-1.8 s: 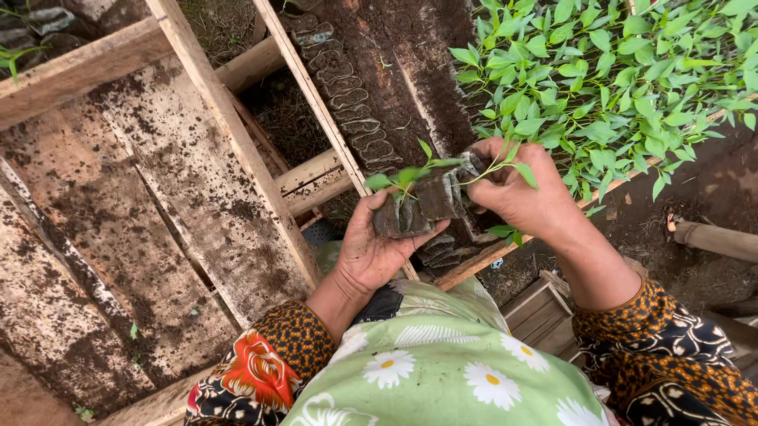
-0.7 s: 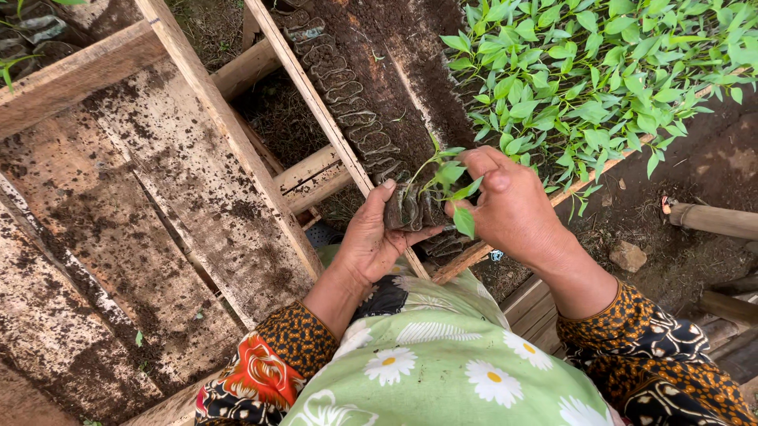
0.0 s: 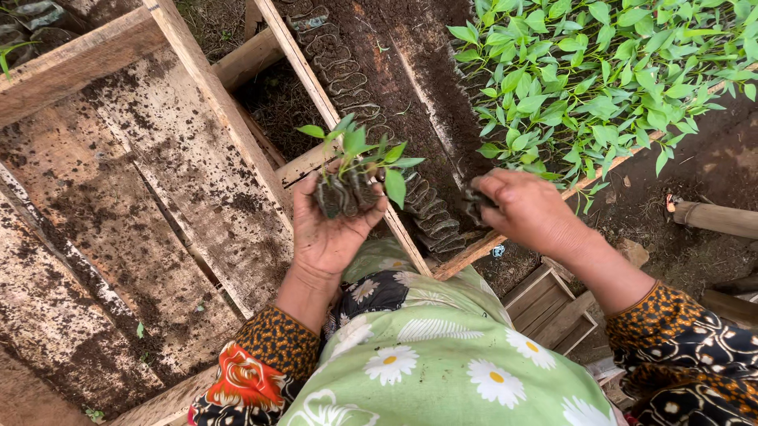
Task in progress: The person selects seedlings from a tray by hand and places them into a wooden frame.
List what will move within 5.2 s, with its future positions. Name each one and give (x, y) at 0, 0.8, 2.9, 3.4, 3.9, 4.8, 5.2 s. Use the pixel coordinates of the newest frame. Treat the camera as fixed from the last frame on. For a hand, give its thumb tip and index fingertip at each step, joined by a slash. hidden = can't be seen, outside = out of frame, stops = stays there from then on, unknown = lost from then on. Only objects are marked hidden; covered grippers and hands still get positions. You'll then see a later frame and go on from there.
bunch of seedlings in small soil bags: (348, 185) (288, 198) hidden hidden (222, 315) (330, 195) (310, 182)
left hand: (317, 175)/(348, 161) (252, 191)/(288, 177) unknown
right hand: (480, 208)/(478, 190) (464, 203)/(450, 193) outside outside (137, 40)/(139, 50) (440, 42)/(417, 32) (466, 40)/(460, 31)

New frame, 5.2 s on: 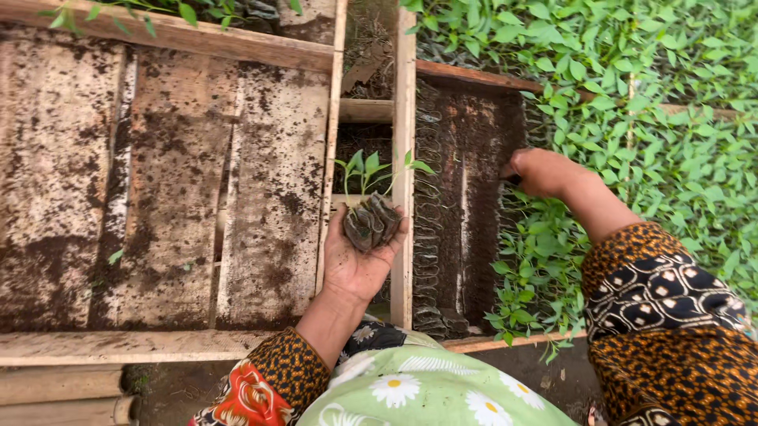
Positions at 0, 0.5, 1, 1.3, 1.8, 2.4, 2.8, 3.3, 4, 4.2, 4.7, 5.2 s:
bunch of seedlings in small soil bags: (371, 218) (374, 205) (393, 195) (372, 199) (351, 180) outside (309, 37) (319, 38) (270, 14) stops
left hand: (344, 203)/(376, 203) (349, 193)/(377, 182) (358, 186)/(377, 181) (337, 194)/(352, 186) (309, 179)/(323, 164) (316, 23)/(323, 10) (252, 16)/outside (252, 18)/outside (305, 8)/outside (307, 54)/(316, 27) (344, 124)/(355, 91) (384, 202)/(388, 171)
right hand: (517, 189)/(514, 182) (512, 182)/(505, 179) (428, 157)/(425, 136) (383, 183)/(376, 171) (325, 220)/(351, 181) outside (302, 46)/(307, 32) (316, 9)/(331, 18) (356, 49)/(354, 31) (472, 172)/(466, 162) (524, 214)/(490, 202) (517, 222)/(485, 209)

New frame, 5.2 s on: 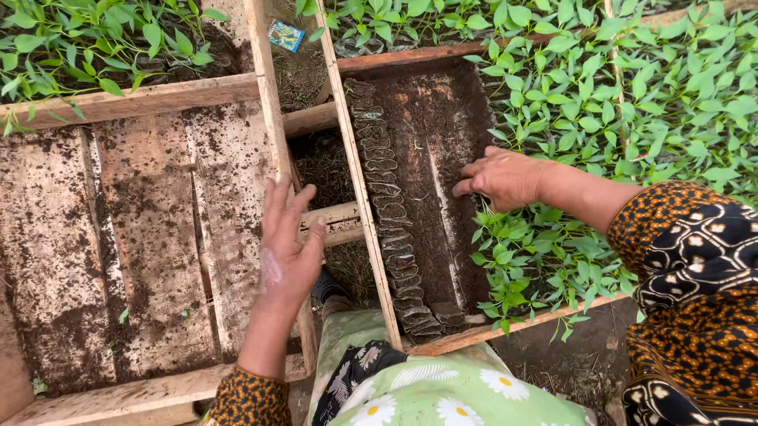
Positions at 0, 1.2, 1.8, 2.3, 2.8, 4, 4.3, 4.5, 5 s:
bunch of seedlings in small soil bags: hidden (422, 190) (390, 206) (349, 205) (325, 216) (366, 208) (374, 212) stops
small dark soil bag without a seedling: hidden hidden hidden (421, 143) (370, 76) (366, 82) stops
left hand: (318, 221)/(314, 189) (396, 187)/(415, 171) (366, 203)/(381, 183) (326, 203)/(342, 185) (298, 214)/(317, 199) (343, 192)/(360, 182) (354, 199)/(376, 186) (357, 203)/(380, 186) (354, 206)/(376, 190)
right hand: (494, 199)/(458, 192) (465, 161)/(468, 156) (425, 210)/(405, 215) (447, 147)/(450, 147) (391, 65)/(385, 71) (500, 207)/(489, 204) (504, 227)/(499, 224) (494, 215)/(494, 217) (478, 182)/(458, 183)

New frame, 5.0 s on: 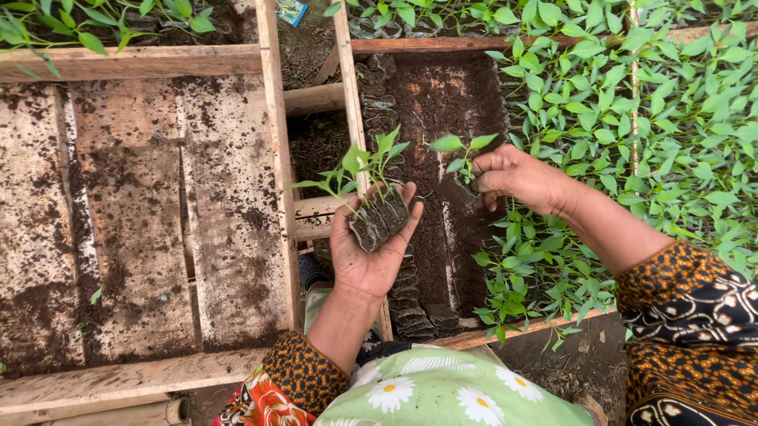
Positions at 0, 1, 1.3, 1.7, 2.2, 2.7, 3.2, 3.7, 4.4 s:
bunch of seedlings in small soil bags: (378, 212) (359, 221) (310, 216) (274, 218) (231, 142) outside outside outside outside
left hand: (356, 201)/(379, 185) (332, 211)/(353, 201) (271, 215)/(293, 201) (236, 216)/(252, 205) (170, 177)/(199, 138) (210, 183)/(205, 162) (219, 181)/(207, 159) (224, 181)/(211, 160) (224, 183)/(215, 167)
right hand: (483, 185)/(462, 184) (386, 203)/(392, 201) (369, 187)/(361, 179) (257, 232)/(280, 206) (204, 190)/(239, 128) outside outside outside (420, 163)/(415, 163)

